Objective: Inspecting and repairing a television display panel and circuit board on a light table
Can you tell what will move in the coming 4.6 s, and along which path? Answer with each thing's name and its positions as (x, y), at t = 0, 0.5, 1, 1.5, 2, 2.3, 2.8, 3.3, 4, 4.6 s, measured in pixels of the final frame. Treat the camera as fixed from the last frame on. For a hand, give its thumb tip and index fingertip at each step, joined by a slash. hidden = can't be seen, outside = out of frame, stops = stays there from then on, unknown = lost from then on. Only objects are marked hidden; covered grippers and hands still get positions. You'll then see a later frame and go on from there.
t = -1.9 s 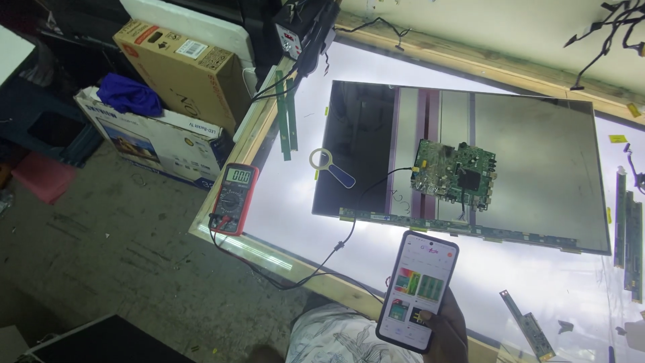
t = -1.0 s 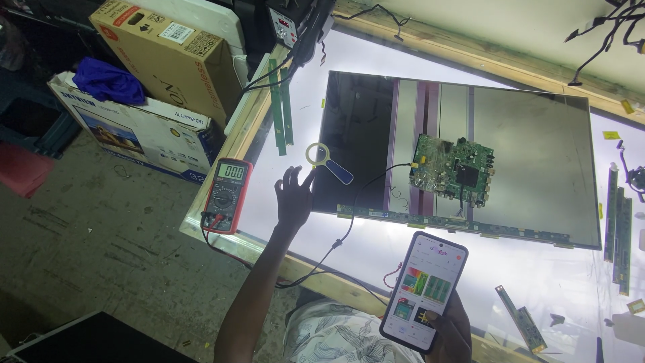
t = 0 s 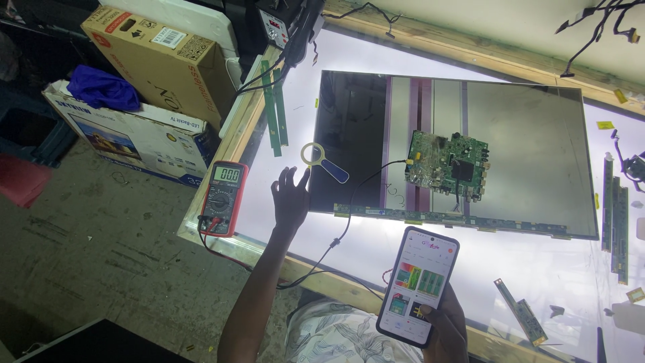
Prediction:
smartphone: (417, 286) (417, 286) (418, 287) (420, 289) (420, 289) (421, 287) (428, 295) (423, 302) (406, 307) (407, 306)
right hand: (421, 307)/(427, 267) (419, 306)/(425, 266) (421, 307)/(426, 269) (424, 309)/(429, 269) (423, 310)/(424, 270) (426, 310)/(430, 269) (439, 312)/(441, 273) (429, 322)/(437, 282) (412, 330)/(413, 288) (411, 327)/(411, 289)

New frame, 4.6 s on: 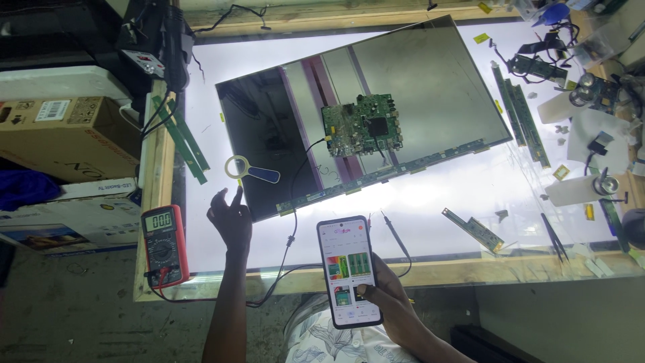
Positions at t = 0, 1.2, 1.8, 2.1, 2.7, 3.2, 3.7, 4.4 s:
smartphone: (350, 272) hidden (353, 265) (353, 265) (355, 266) (355, 268) (356, 268) (378, 255)

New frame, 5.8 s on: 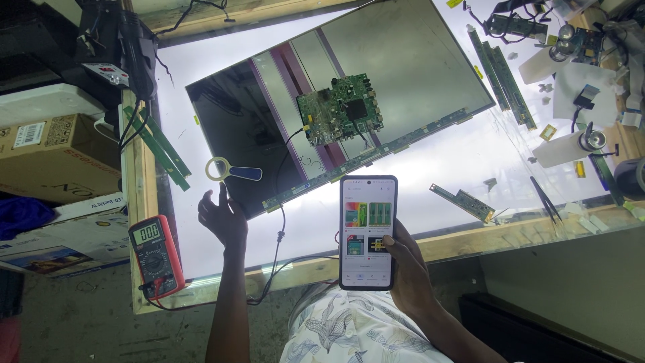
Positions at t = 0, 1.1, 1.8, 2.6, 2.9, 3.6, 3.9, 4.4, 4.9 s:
smartphone: (367, 233) (369, 232) (373, 251) (376, 266) (376, 266) (377, 266) (376, 266) (382, 262) (436, 234)
right hand: (384, 241)/(373, 213) (378, 252)/(371, 216) (387, 277)/(384, 231) (388, 294)/(386, 242) (388, 293)/(385, 241) (388, 294)/(387, 240) (388, 294)/(389, 241) (393, 286)/(390, 239) (445, 258)/(443, 229)

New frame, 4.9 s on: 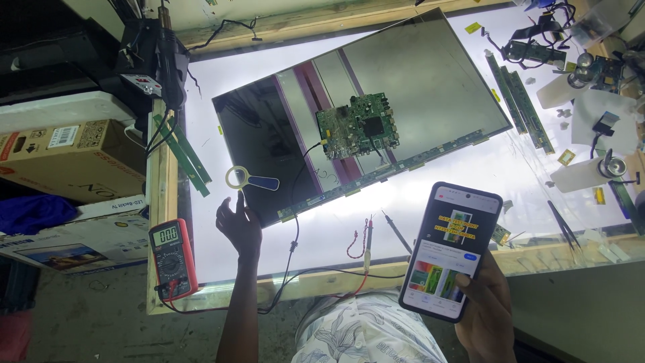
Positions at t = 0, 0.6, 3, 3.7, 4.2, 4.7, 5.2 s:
smartphone: (450, 252) (468, 243) outside hidden hidden outside outside
black multimeter probe: (397, 233) (397, 233) (397, 233) (386, 228) (373, 232) (373, 226) (384, 233)
left hand: (244, 207)/(239, 193) (244, 206)/(238, 193) (243, 205)/(238, 195) (268, 242)/(267, 230) (297, 272)/(298, 260) (289, 255)/(294, 249) (306, 176)/(304, 167)
right hand: (459, 276)/(457, 247) (483, 264)/(480, 233) outside (387, 234)/(395, 234) (359, 245)/(373, 249) (369, 236)/(376, 237) (401, 183)/(405, 179)

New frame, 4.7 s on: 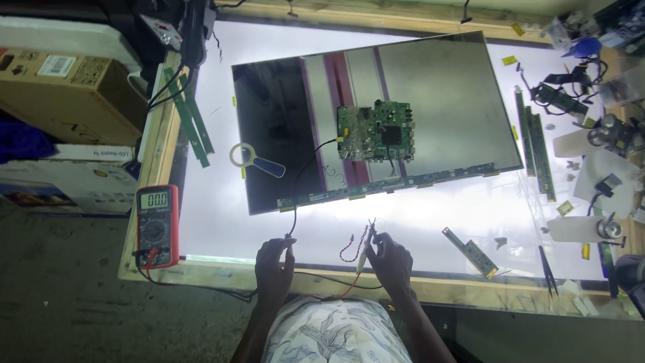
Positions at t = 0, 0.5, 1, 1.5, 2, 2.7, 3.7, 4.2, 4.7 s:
black power cable: (288, 237) (290, 237) (282, 241) (277, 238) (282, 242) (290, 247) (230, 294) (276, 296) hidden
black multimeter probe: (374, 234) (383, 243) (383, 243) (383, 243) (383, 243) (383, 243) (378, 245) (377, 248) (375, 249)
left hand: (288, 247)/(294, 242) (319, 170)/(319, 160) (334, 138)/(332, 139) (334, 137)/(329, 141) (333, 135)/(323, 141) (331, 133)/(325, 142) (217, 319)/(219, 312) (269, 298)/(270, 296) (277, 310)/(271, 290)
right hand: (368, 243)/(375, 245) (412, 197)/(416, 195) (419, 141)/(425, 135) (413, 139)/(417, 134) (413, 138)/(414, 137) (414, 143)/(414, 141) (376, 229)/(388, 234) (371, 250)/(382, 264) (369, 251)/(379, 260)

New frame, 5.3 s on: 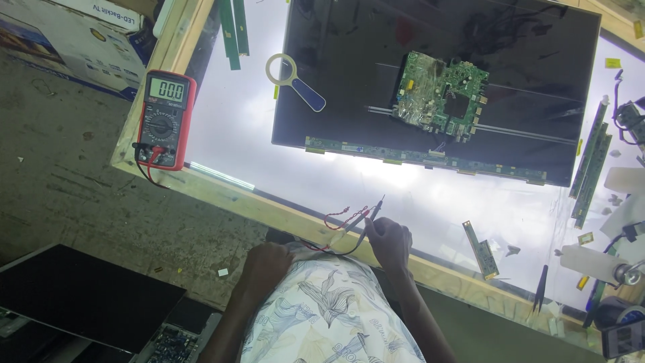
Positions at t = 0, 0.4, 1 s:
black multimeter probe: (370, 221) (367, 206) (359, 233)
red multimeter probe with taped handle: (348, 228) (342, 211) (328, 218)
short twisted red and black wire: (329, 224) (334, 207) (330, 207)
left hand: (295, 248)/(286, 262) (337, 230)/(332, 228) (331, 230)/(335, 231)
right hand: (366, 222)/(369, 231) (362, 212)/(367, 219) (359, 201)/(352, 200)

